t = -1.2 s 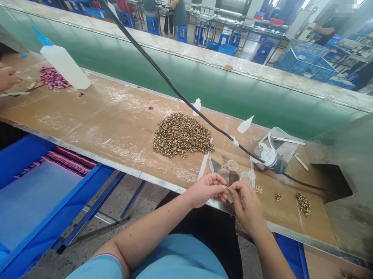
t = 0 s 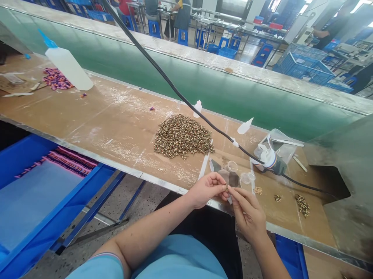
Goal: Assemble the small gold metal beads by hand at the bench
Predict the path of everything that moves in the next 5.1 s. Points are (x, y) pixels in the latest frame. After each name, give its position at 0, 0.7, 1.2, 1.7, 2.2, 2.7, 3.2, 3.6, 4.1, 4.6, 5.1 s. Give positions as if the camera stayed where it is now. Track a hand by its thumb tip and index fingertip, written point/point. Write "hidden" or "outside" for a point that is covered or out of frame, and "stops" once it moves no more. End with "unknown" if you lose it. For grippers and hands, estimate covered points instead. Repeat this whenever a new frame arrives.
gold metal bead: (227, 188) (230, 193) (231, 195) (274, 198) hidden hidden hidden hidden hidden hidden hidden
small gold pin fitting: hidden hidden hidden hidden hidden (260, 193) (257, 195) (233, 193) (231, 191) stops
left hand: (231, 187)/(224, 185) (234, 193)/(228, 191) (237, 198)/(230, 193) (236, 196)/(231, 192) (238, 195)/(231, 194) (236, 195)/(231, 194) (237, 196)/(233, 195) (236, 195)/(233, 196) (233, 191)/(229, 197) stops
right hand: (235, 198)/(228, 187) (235, 199)/(232, 196) (238, 198)/(236, 199) (276, 199)/(274, 201) (263, 195)/(260, 196) (262, 195)/(260, 195) (257, 197)/(255, 199) (235, 195)/(232, 195) (235, 196)/(232, 192) stops

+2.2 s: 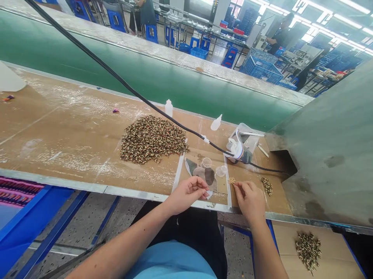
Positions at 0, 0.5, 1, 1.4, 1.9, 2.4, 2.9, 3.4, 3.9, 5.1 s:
small gold pin fitting: hidden (233, 183) (230, 186) (208, 188) (206, 187) stops
right hand: (235, 185)/(234, 185) (235, 185)/(234, 185) (229, 187)/(229, 189) (210, 190)/(208, 190) (209, 191)/(207, 188) (208, 190)/(205, 189) (208, 190)/(205, 188) (208, 191)/(206, 188) (209, 191)/(207, 189) (209, 190)/(205, 186)

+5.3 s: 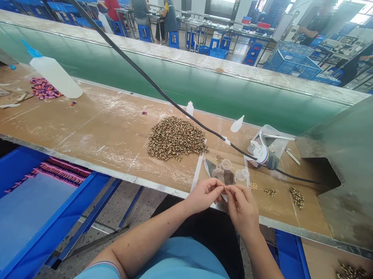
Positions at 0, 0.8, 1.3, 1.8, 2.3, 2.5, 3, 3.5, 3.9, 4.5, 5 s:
small gold pin fitting: (225, 187) (225, 188) (225, 188) (227, 188) (239, 190) (246, 188) (247, 185) (250, 176) (248, 173) (248, 172) (240, 182)
gold metal bead: hidden hidden hidden hidden hidden hidden (200, 173) (222, 189) (220, 185) (219, 184) (217, 178)
left hand: (228, 188)/(225, 191) (226, 188)/(226, 191) (225, 189)/(227, 193) (223, 188)/(227, 190) (178, 160)/(181, 160) (179, 162)/(182, 165) (199, 176)/(201, 178) (220, 191)/(225, 193) (217, 187)/(224, 188) (216, 186)/(223, 186) (219, 181)/(217, 179)
right hand: (229, 192)/(224, 188) (228, 191)/(226, 189) (228, 191)/(225, 190) (231, 191)/(229, 191) (240, 193)/(239, 192) (245, 191)/(244, 191) (249, 186)/(247, 189) (253, 176)/(252, 178) (250, 173)/(250, 176) (253, 172)/(251, 176) (243, 182)/(242, 185)

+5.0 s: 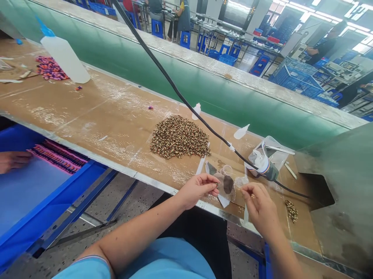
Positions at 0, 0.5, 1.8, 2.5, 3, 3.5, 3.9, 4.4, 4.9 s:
small gold pin fitting: (241, 189) (220, 192) hidden hidden hidden hidden hidden hidden hidden
gold metal bead: (218, 183) (218, 190) (217, 189) (218, 192) (219, 193) (220, 193) (220, 193) (221, 194) (252, 201)
left hand: (221, 186)/(218, 184) (221, 189)/(217, 188) (220, 188)/(215, 186) (222, 192)/(217, 189) (224, 194)/(218, 192) (224, 194)/(220, 194) (224, 194)/(220, 194) (224, 195)/(220, 195) (225, 200)/(223, 196)
right hand: (244, 189)/(242, 192) (224, 192)/(223, 195) (223, 197)/(217, 189) (221, 196)/(220, 195) (223, 197)/(221, 193) (224, 197)/(222, 195) (223, 197)/(221, 195) (223, 198)/(221, 197) (252, 203)/(249, 204)

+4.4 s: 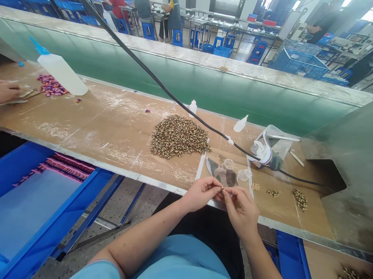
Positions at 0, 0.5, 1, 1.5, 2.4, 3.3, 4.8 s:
gold metal bead: (223, 188) (256, 193) (273, 193) hidden hidden hidden hidden
small gold pin fitting: hidden hidden hidden (257, 189) (253, 190) (223, 189) (225, 192)
left hand: (226, 189)/(222, 190) (228, 194)/(225, 190) (227, 193)/(225, 192) (227, 194)/(225, 192) (227, 193)/(225, 192) (228, 191)/(222, 190) (222, 194)/(224, 198)
right hand: (225, 192)/(223, 191) (256, 195)/(254, 196) (274, 195)/(271, 195) (259, 191)/(256, 192) (252, 192)/(251, 194) (227, 193)/(223, 189) (228, 194)/(226, 196)

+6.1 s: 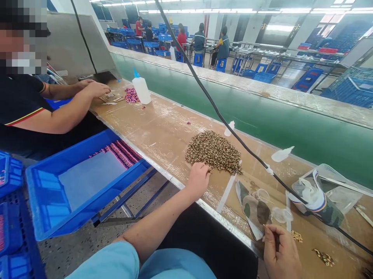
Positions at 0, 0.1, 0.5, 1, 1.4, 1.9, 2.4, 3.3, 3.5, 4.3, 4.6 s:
small gold pin fitting: (265, 226) (264, 224) (272, 225) (283, 224) (292, 215) (289, 212) (289, 213) (276, 221) (262, 219) stops
gold metal bead: hidden hidden (218, 176) (257, 218) (258, 219) (257, 218) (257, 219) (256, 212) (257, 214) stops
left hand: (208, 172)/(211, 171) (209, 173)/(211, 173) (220, 178)/(222, 181) (264, 223)/(259, 220) (263, 223)/(258, 220) (263, 223)/(258, 221) (263, 223)/(258, 221) (261, 216)/(255, 214) stops
right hand: (267, 231)/(265, 228) (266, 231)/(265, 228) (273, 227)/(269, 230) (285, 227)/(281, 230) (297, 218)/(294, 221) (294, 215)/(292, 218) (295, 217)/(291, 219) (280, 224)/(276, 223) (267, 222)/(263, 223) (263, 220)/(259, 221) (264, 221)/(259, 221)

